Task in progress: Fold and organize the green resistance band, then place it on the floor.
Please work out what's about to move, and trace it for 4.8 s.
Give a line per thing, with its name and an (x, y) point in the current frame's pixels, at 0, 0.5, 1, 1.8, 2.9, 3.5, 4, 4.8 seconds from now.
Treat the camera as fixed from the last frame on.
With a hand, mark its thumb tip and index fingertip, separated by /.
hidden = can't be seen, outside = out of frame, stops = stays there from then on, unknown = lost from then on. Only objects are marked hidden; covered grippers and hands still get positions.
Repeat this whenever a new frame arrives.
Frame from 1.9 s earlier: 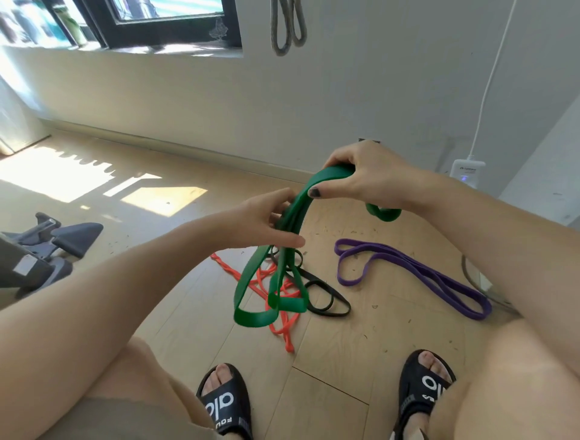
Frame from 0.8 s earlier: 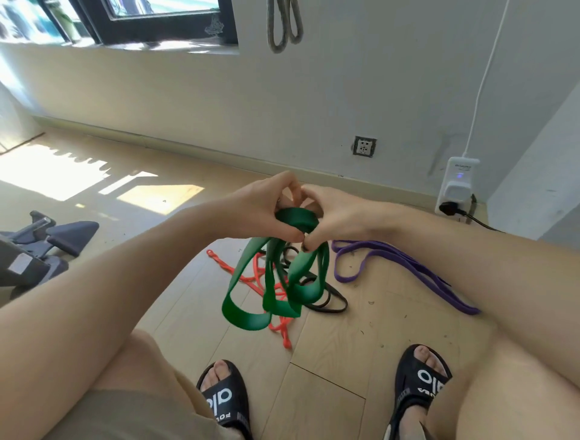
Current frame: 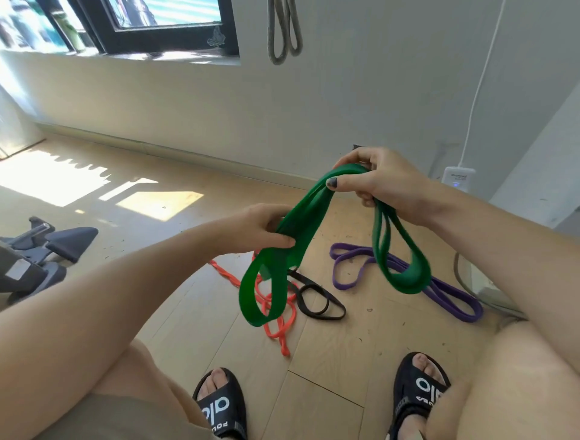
green resistance band: (328, 183) (324, 178) (328, 182) (411, 263) (417, 301) (418, 301) (407, 294) (417, 294)
left hand: (291, 242)/(303, 227) (298, 246)/(307, 238) (304, 240)/(304, 233) (375, 258)/(364, 273) (391, 318)/(386, 287) (371, 305)/(383, 286) (375, 327)/(370, 289) (351, 300)/(336, 298)
right hand: (330, 185)/(333, 175) (321, 182)/(329, 175) (335, 172)/(340, 175) (429, 291)/(430, 283) (435, 323)/(443, 315) (449, 329)/(450, 320) (422, 316)/(414, 290) (369, 295)/(369, 291)

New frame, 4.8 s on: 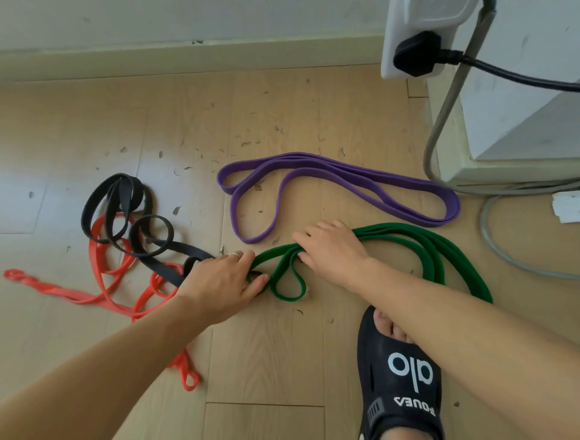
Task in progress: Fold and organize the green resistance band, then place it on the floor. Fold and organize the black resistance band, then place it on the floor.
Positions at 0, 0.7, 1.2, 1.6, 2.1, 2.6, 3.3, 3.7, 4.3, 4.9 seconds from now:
green resistance band: (370, 231) (364, 233) (365, 235) (361, 238) (356, 240) (350, 333) stops
black resistance band: (150, 240) (150, 240) (150, 240) (150, 240) (160, 256) (136, 265) outside outside outside hidden
left hand: (267, 273)/(246, 270) (267, 278)/(247, 242) (269, 280)/(263, 262) (287, 311)/(259, 269) (207, 306)/(221, 286) (105, 318)/(129, 302) unknown
right hand: (296, 245)/(296, 236) (296, 251)/(296, 241) (296, 259)/(298, 250) (296, 268)/(293, 252) (311, 289)/(272, 256) (219, 334)/(176, 242) unknown

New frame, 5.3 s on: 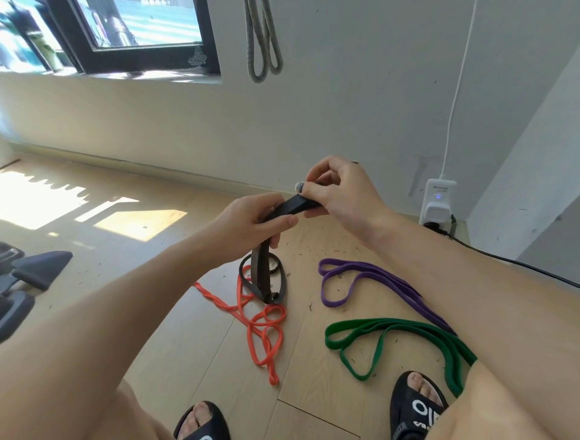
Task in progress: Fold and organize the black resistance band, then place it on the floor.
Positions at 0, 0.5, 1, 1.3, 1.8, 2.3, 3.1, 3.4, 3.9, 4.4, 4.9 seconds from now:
black resistance band: (283, 210) (268, 241) (279, 214) (276, 217) (269, 221) (292, 198) (277, 209) (285, 202) (272, 208) (281, 203) (282, 190)
left hand: (299, 216)/(290, 225) (299, 225)/(296, 229) (278, 230)/(278, 230) (275, 224)/(277, 225) (279, 237)/(276, 232) (275, 208)/(276, 202) (278, 231)/(278, 220) (275, 212)/(276, 210) (276, 235)/(273, 230) (281, 209)/(273, 210) (270, 214)/(262, 219)
right hand: (300, 184)/(307, 181) (280, 187)/(285, 200) (325, 160)/(335, 168) (285, 181)/(275, 179) (256, 182)/(271, 194) (318, 170)/(321, 185) (288, 157)/(295, 163) (307, 185)/(303, 213) (266, 177)/(286, 205) (283, 178)/(286, 219) (297, 171)/(310, 205)

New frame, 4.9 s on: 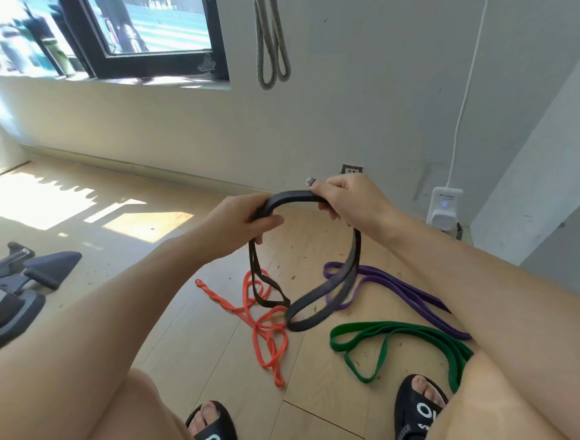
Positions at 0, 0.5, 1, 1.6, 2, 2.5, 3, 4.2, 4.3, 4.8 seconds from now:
black resistance band: (292, 196) (301, 203) (287, 196) (288, 194) (290, 190) (294, 196) (318, 240) (288, 229) (289, 228) (280, 225)
left hand: (281, 219)/(274, 224) (282, 243)/(276, 242) (282, 209)/(283, 223) (300, 198)/(291, 216) (290, 185)/(283, 209) (307, 208)/(305, 216) (326, 255)/(326, 234) (311, 248)/(301, 243) (310, 246)/(303, 240) (295, 235)/(295, 231)
right hand: (308, 178)/(320, 210) (326, 162)/(337, 195) (293, 179)/(301, 220) (274, 264)/(276, 228) (288, 231)/(283, 219) (287, 173)/(283, 210) (289, 183)/(288, 201) (320, 158)/(328, 165) (320, 157)/(328, 166) (334, 184)/(337, 185)

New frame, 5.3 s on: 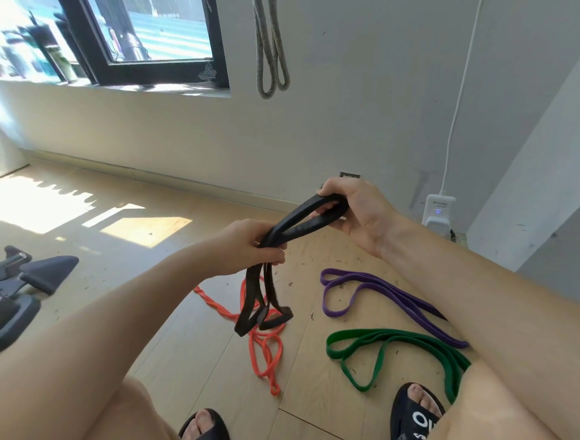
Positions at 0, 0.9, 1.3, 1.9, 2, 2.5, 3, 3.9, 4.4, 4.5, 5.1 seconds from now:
black resistance band: (275, 237) (286, 233) (280, 240) (289, 236) (296, 227) (299, 253) (298, 246) (304, 257) (310, 247) (311, 250) (316, 257)
left hand: (284, 253)/(284, 248) (286, 246)/(288, 244) (294, 249)/(296, 250) (295, 262)/(291, 257) (294, 248)/(293, 249) (287, 278)/(284, 274) (297, 259)/(293, 262) (281, 285)/(277, 280) (287, 266)/(285, 274) (284, 277)/(284, 282) (275, 292)/(287, 288)
right hand: (317, 193)/(318, 195) (328, 210)/(330, 202) (276, 210)/(276, 233) (300, 179)/(309, 199) (314, 181)/(325, 207) (309, 236)/(336, 245) (313, 287)/(306, 253) (323, 252)/(324, 251) (339, 243)/(341, 250) stops

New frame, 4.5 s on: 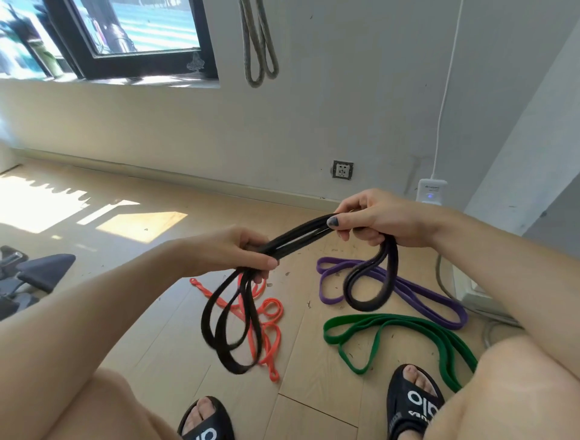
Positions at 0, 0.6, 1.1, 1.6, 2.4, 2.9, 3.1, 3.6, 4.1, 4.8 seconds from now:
black resistance band: (301, 236) (306, 242) (307, 237) (304, 188) (306, 174) (303, 173) (312, 175) (307, 172) (316, 189) (311, 199)
left hand: (275, 263)/(275, 269) (266, 278)/(279, 274) (266, 280)/(281, 270) (286, 257)/(300, 237) (293, 246)/(290, 230) (312, 247)/(306, 238) (305, 245)/(302, 236) (322, 235)/(310, 225) (298, 233)/(287, 247) (280, 249)/(282, 245)
right hand: (330, 224)/(334, 233) (332, 227)/(333, 234) (328, 215)/(331, 222) (315, 180)/(316, 186) (318, 166)/(317, 171) (314, 164)/(313, 171) (325, 161)/(326, 167) (319, 157)/(320, 165) (334, 170)/(338, 176) (335, 176)/(338, 184)

